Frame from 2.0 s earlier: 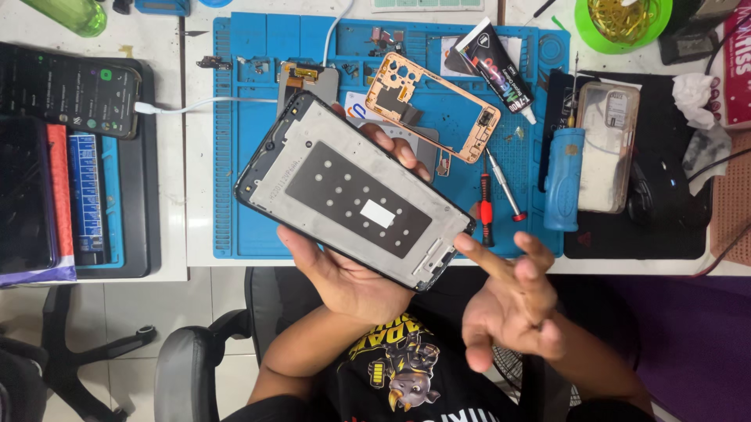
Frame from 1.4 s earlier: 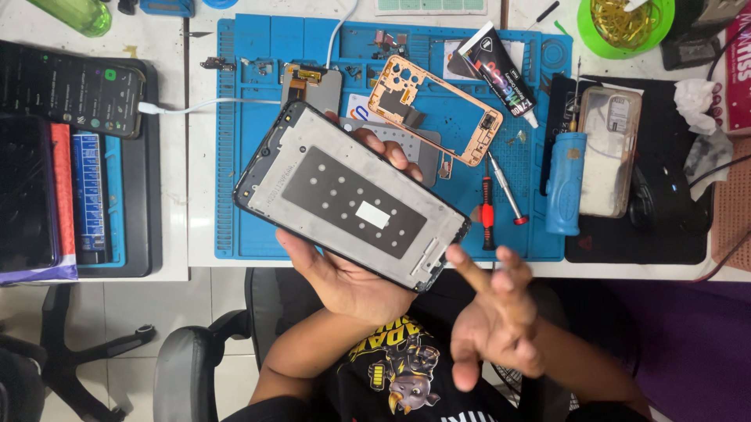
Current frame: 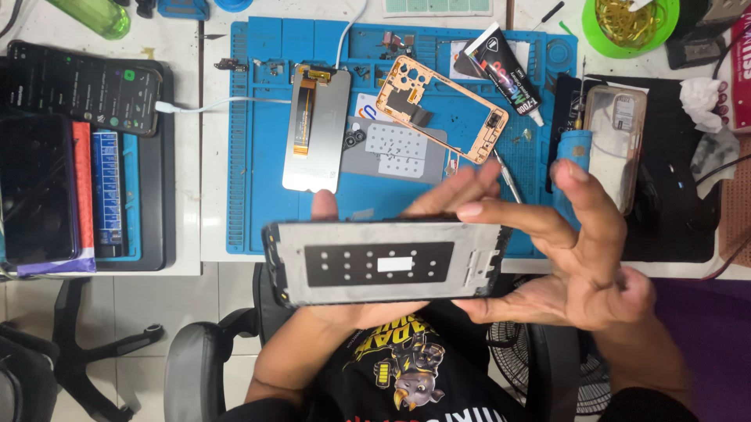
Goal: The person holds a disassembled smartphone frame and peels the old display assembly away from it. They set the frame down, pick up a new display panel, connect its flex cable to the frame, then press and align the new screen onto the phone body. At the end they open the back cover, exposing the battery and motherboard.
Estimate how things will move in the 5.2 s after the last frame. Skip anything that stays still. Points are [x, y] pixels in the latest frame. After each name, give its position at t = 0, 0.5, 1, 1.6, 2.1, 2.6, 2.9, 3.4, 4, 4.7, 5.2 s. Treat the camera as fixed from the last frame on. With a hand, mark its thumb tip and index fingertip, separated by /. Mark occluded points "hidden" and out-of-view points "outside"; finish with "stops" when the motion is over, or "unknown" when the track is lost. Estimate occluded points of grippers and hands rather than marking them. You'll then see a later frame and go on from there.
black and silver smartphone frame: [383, 263] [385, 269] [394, 283] [397, 291] [399, 287] [399, 277] [398, 266] [399, 260] [400, 260] [400, 252] [401, 248]
left hand: [314, 195]/[462, 180] [334, 232]/[451, 188] [342, 253]/[465, 194] [338, 264]/[464, 196] [344, 254]/[467, 191] [342, 254]/[458, 178] [345, 246]/[452, 170] [343, 240]/[448, 164] [347, 239]/[455, 165] [344, 230]/[455, 153] [346, 226]/[454, 153]
right hand: [457, 324]/[613, 269] [483, 295]/[639, 291] [538, 341]/[582, 252] [519, 349]/[669, 376] [511, 344]/[641, 357] [504, 344]/[610, 339] [498, 409]/[612, 401] [529, 397]/[600, 345] [513, 375]/[619, 365] [476, 387]/[545, 356] [467, 385]/[538, 371]

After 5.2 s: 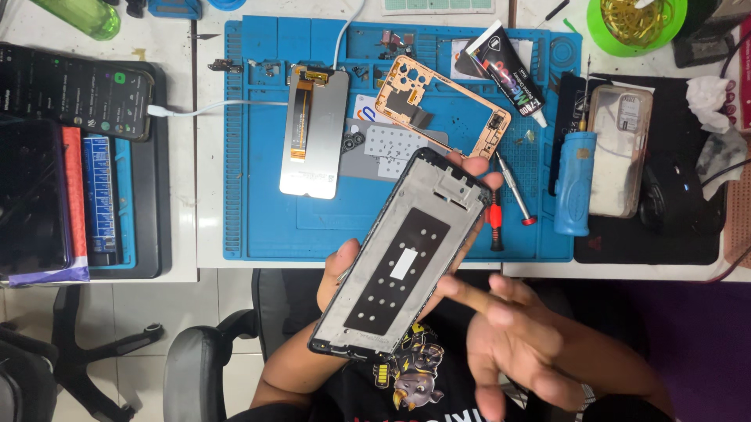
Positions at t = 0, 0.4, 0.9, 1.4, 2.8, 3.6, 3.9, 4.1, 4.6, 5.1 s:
black and silver smartphone frame: [401, 256] [398, 252] [400, 247] [403, 247] [408, 244] [405, 240] [408, 237] [405, 229] [410, 217] [412, 216]
left hand: [345, 235]/[455, 156] [341, 238]/[450, 148] [346, 231]/[449, 149] [350, 235]/[448, 144] [357, 234]/[454, 143] [353, 225]/[452, 141] [355, 220]/[445, 130] [349, 213]/[434, 116] [356, 203]/[435, 103] [360, 203]/[434, 105]
right hand: [468, 389]/[541, 379] [498, 407]/[566, 378] [485, 412]/[558, 398] [499, 409]/[575, 393] [520, 361]/[604, 349] [476, 413]/[520, 389] [474, 392]/[527, 357] outside/[548, 407] [491, 398]/[519, 324] [511, 413]/[570, 371]

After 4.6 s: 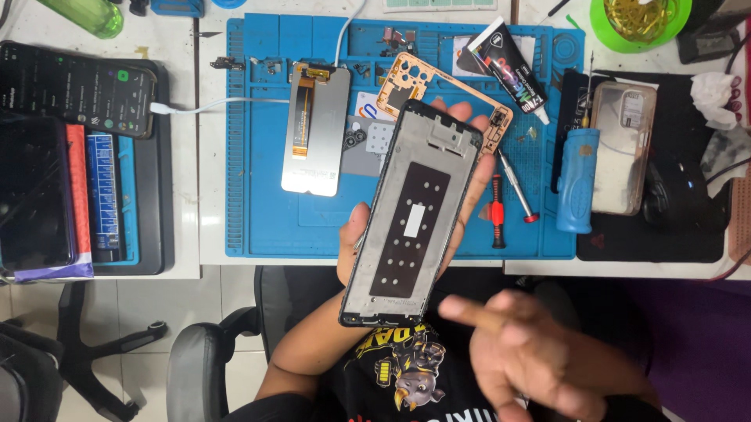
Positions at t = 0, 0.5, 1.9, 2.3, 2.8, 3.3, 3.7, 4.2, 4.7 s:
black and silver smartphone frame: [411, 215] [413, 214] [410, 199] [408, 196] [398, 196] [368, 216] [366, 210] [347, 225] [360, 232]
left hand: [357, 200]/[437, 101] [360, 201]/[436, 102] [349, 179]/[424, 83] [350, 178]/[421, 80] [332, 178]/[392, 86] [336, 277]/[299, 112] [266, 265]/[361, 106] [228, 266]/[391, 163] [226, 269]/[410, 185]
right hand: [493, 396]/[521, 323] [513, 412]/[572, 370] [475, 371]/[499, 270] [511, 410]/[536, 304] [463, 363]/[492, 273] [415, 366]/[550, 262] [426, 332]/[593, 248] [556, 336]/[539, 190] [493, 342]/[474, 236]

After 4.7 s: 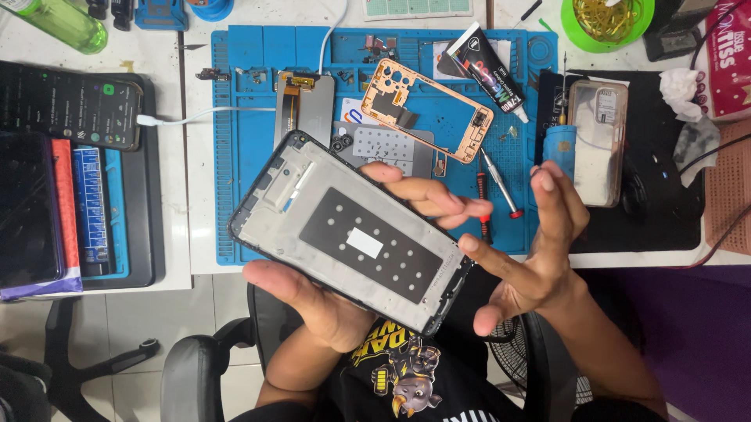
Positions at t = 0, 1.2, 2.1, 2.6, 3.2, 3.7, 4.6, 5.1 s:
black and silver smartphone frame: [350, 233] [353, 229] [358, 213] [353, 212] [357, 213] [373, 220] stops
left hand: [218, 274]/[397, 185] [218, 270]/[395, 195] [239, 216]/[406, 190] [232, 225]/[401, 188] [235, 227]/[405, 187] [264, 195]/[436, 180] [276, 169]/[427, 189] [268, 182]/[427, 186]
right hand: [485, 336]/[462, 234] [511, 383]/[478, 279] [498, 414]/[553, 379] [519, 399]/[623, 399] [501, 407]/[626, 404] [605, 418]/[694, 334] outside/[686, 341] [476, 307]/[571, 299]

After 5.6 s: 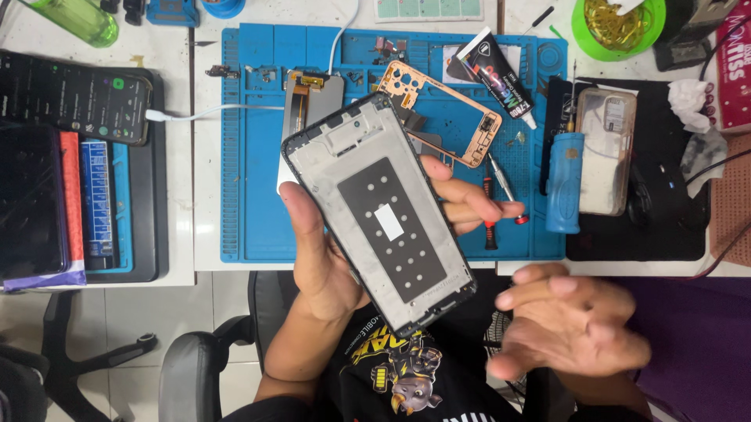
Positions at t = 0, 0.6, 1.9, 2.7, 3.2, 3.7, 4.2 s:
black and silver smartphone frame: [379, 216] [375, 224] [407, 258] [417, 265] [425, 270] [432, 271] [441, 273]
left hand: [273, 185]/[435, 190] [258, 215]/[444, 206] [304, 224]/[471, 183] [324, 204]/[505, 204] [336, 210]/[507, 234] [347, 212]/[515, 249] [361, 198]/[529, 255]
right hand: [501, 368]/[610, 333] [493, 268]/[563, 180] [559, 224]/[576, 226] [583, 212]/[585, 215] [596, 219]/[621, 221] [620, 219]/[646, 219] [637, 223]/[635, 232]

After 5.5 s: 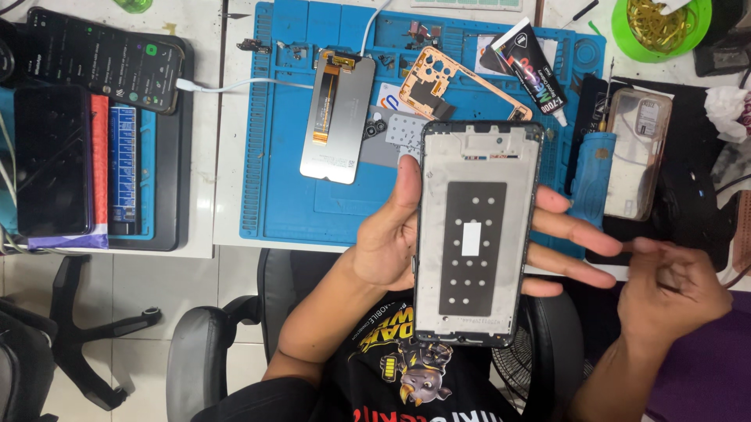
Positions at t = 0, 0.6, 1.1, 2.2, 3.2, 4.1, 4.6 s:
black and silver smartphone frame: [474, 232] [467, 214] [461, 205] [430, 179] [485, 206] stops
left hand: [403, 156]/[548, 209] [388, 143]/[535, 190] [380, 140]/[528, 180] [368, 185]/[443, 111] [396, 158]/[550, 164] [391, 154]/[544, 157] [395, 145]/[567, 169]
right hand: [647, 241]/[650, 247] [620, 252]/[642, 257] [626, 254]/[630, 248] [599, 253]/[618, 251] [611, 284]/[636, 274] [624, 278]/[659, 272] [638, 280]/[651, 281]

